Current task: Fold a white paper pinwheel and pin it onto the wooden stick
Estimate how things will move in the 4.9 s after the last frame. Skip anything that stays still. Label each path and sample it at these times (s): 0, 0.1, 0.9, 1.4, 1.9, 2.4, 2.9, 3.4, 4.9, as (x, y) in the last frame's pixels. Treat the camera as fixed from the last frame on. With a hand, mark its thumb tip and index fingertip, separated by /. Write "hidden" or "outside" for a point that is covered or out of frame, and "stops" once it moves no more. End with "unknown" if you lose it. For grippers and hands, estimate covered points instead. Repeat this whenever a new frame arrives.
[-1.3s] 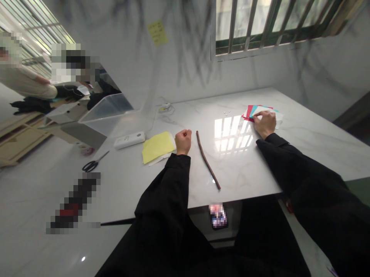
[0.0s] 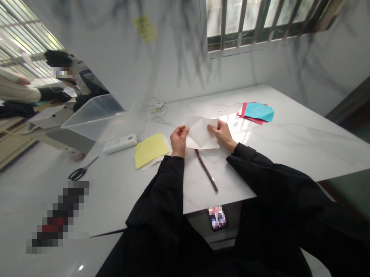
white paper sheet: (202, 133) (203, 130) (199, 133) (198, 131) (199, 132) (200, 131) (199, 131) (200, 132) (194, 130)
left hand: (189, 125)/(187, 127) (183, 123)/(188, 125) (193, 129)/(188, 129) (195, 130)/(191, 129) (196, 130)/(192, 129) (197, 130)/(193, 129) (200, 131)/(197, 129) (202, 133)/(198, 131) (195, 130)/(191, 127)
right hand: (207, 126)/(210, 125) (209, 124)/(211, 123) (211, 118)/(208, 127) (201, 132)/(202, 136) (201, 133)/(201, 136) (201, 133)/(202, 135) (201, 133)/(202, 135) (203, 126)/(205, 133) (202, 132)/(209, 139)

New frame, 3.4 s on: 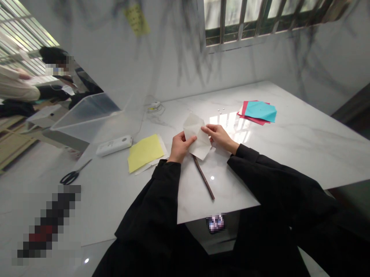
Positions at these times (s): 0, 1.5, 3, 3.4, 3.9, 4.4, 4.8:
white paper sheet: (197, 135) (191, 133) (200, 134) (205, 126) (205, 126) (201, 128) (199, 129)
left hand: (199, 136)/(195, 133) (192, 133)/(188, 129) (198, 135)/(193, 133) (198, 139)/(197, 132) (202, 137)/(198, 137) (202, 137)/(189, 123) (201, 137)/(194, 130)
right hand: (200, 129)/(202, 135) (199, 134)/(206, 142) (197, 136)/(202, 139) (203, 126)/(206, 131) (202, 130)/(205, 136) (199, 134)/(203, 139) (198, 132)/(202, 139)

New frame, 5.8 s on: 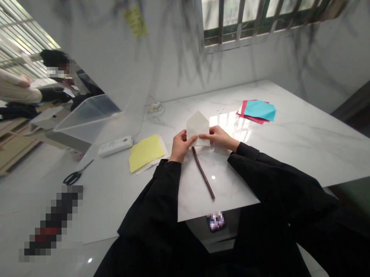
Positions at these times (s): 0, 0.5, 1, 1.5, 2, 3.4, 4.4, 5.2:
left hand: (199, 136)/(195, 131) (193, 131)/(192, 134) (194, 131)/(193, 136) (199, 134)/(197, 132) (195, 131)/(194, 135) (201, 133)/(194, 128) (195, 134)/(190, 129) (198, 136)/(193, 130)
right hand: (197, 137)/(202, 139) (198, 136)/(201, 139) (198, 137)/(202, 140) (198, 135)/(202, 138) (198, 136)/(203, 139) (199, 130)/(200, 133) (212, 117)/(204, 125) (198, 133)/(199, 138)

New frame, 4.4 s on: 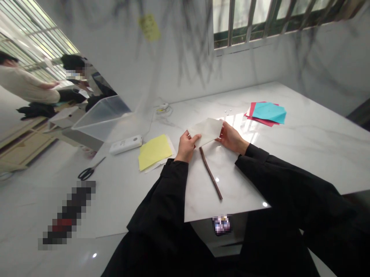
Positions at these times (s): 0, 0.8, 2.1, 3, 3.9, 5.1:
white paper sheet: (206, 132) (204, 136) (204, 137) (204, 141) stops
left hand: (203, 135)/(198, 129) (206, 137)/(201, 131) (203, 139)/(202, 134) (201, 142)/(202, 137) (201, 142)/(204, 137) (205, 143)/(205, 136)
right hand: (220, 118)/(212, 126) (206, 134)/(206, 138) (217, 130)/(210, 123) (216, 138)/(210, 134) (213, 139)/(209, 138) (208, 135)/(210, 136)

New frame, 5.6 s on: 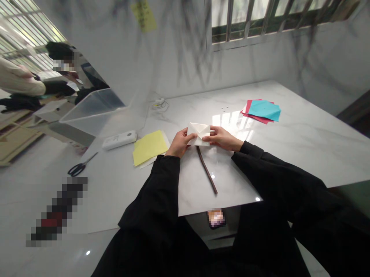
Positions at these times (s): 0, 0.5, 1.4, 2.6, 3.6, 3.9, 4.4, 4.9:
right hand: (201, 140)/(201, 133) (201, 134)/(200, 134) stops

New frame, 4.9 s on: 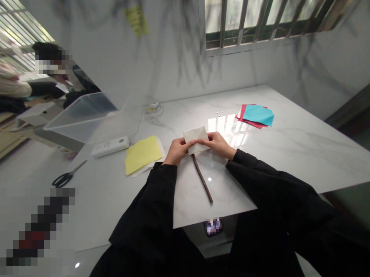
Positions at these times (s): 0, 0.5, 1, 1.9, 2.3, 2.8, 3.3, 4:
small pin: (218, 113) (218, 113) (218, 113) hidden hidden hidden hidden (207, 134)
left hand: (198, 140)/(196, 141) (199, 141)/(197, 140) (194, 138)/(194, 138) stops
right hand: (196, 140)/(197, 144) (196, 141)/(198, 143) (226, 121)/(225, 121) (220, 119)/(223, 117) (228, 107)/(227, 108) (222, 112)/(223, 111) (227, 108)/(227, 108) (205, 133)/(208, 133)

